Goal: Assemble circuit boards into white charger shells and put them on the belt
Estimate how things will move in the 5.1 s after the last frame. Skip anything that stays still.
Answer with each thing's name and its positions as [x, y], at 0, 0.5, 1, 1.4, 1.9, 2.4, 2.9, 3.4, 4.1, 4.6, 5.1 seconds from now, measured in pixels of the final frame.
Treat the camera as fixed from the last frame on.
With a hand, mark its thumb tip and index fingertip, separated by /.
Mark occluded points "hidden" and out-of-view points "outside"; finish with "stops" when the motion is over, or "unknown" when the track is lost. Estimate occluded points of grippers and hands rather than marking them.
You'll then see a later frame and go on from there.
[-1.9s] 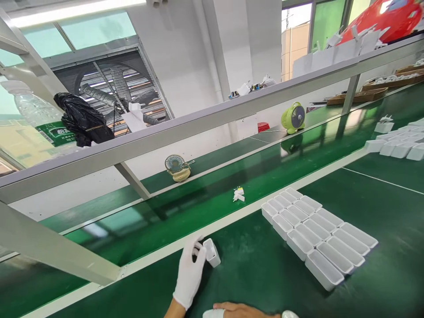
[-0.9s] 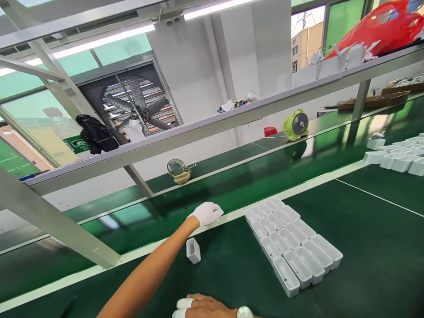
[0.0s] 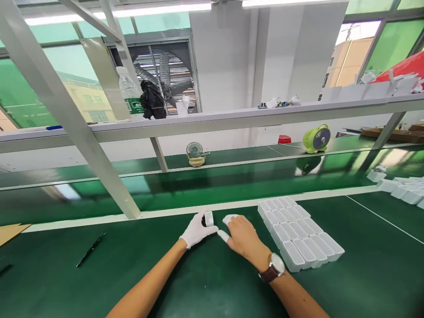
white charger shell: [209, 219] [205, 229] [203, 233] [204, 234] [203, 236] [199, 236] [199, 235] [201, 237] [204, 244] stops
circuit board with wired plug cap: hidden [236, 227] [220, 225] [218, 226] [217, 226] [219, 230] [219, 232] [215, 230] [208, 241] stops
left hand: [216, 228]/[210, 211] [210, 238]/[207, 223] [209, 241]/[206, 223] [210, 242]/[206, 222] [206, 245]/[209, 228] [205, 245]/[200, 217] [205, 244]/[197, 217] [204, 247]/[205, 225] [208, 249]/[210, 230] [209, 248]/[212, 233] [208, 245]/[212, 235]
right hand: [223, 234]/[226, 229] [242, 233]/[241, 230] [224, 233]/[226, 217] [225, 236]/[225, 220] [225, 235]/[224, 220] [225, 236]/[220, 224] [228, 239]/[219, 227] [224, 240]/[220, 223] [220, 252]/[212, 233] stops

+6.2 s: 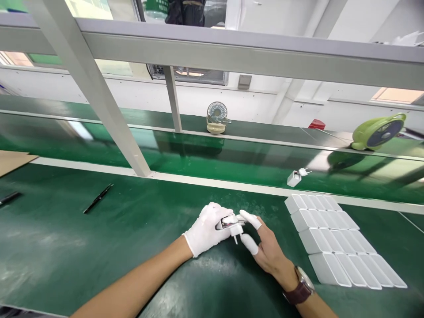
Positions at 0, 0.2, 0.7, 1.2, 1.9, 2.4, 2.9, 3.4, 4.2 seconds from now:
white charger shell: [224, 223] [223, 222] [235, 224] [234, 228] [217, 227] [221, 224] [225, 222] [225, 219] [217, 193]
circuit board with wired plug cap: [231, 224] [229, 223] [232, 216] [231, 220] [215, 219] [220, 214] [224, 218] [227, 208] [213, 187]
left hand: [232, 229]/[234, 216] [233, 228]/[232, 221] [231, 219]/[231, 217] [229, 226]/[232, 209] [218, 205]/[223, 202] [217, 202]/[221, 203] [231, 228]/[230, 204] [230, 229]/[228, 202] [222, 191]/[215, 186]
right hand: [243, 233]/[242, 212] [244, 229]/[240, 212] [237, 235]/[230, 225] [235, 236]/[226, 225] [225, 232]/[218, 222] [227, 228]/[224, 215] [237, 213]/[229, 210] [236, 215]/[231, 208] [220, 232]/[219, 221]

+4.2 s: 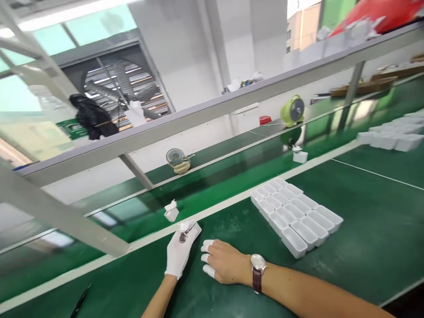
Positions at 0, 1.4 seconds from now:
white charger shell: [191, 233] [200, 193]
circuit board with wired plug cap: [185, 230] [195, 188]
white charger shell: [294, 242] [241, 221]
left hand: [195, 228]/[191, 227] [244, 224]/[240, 225]

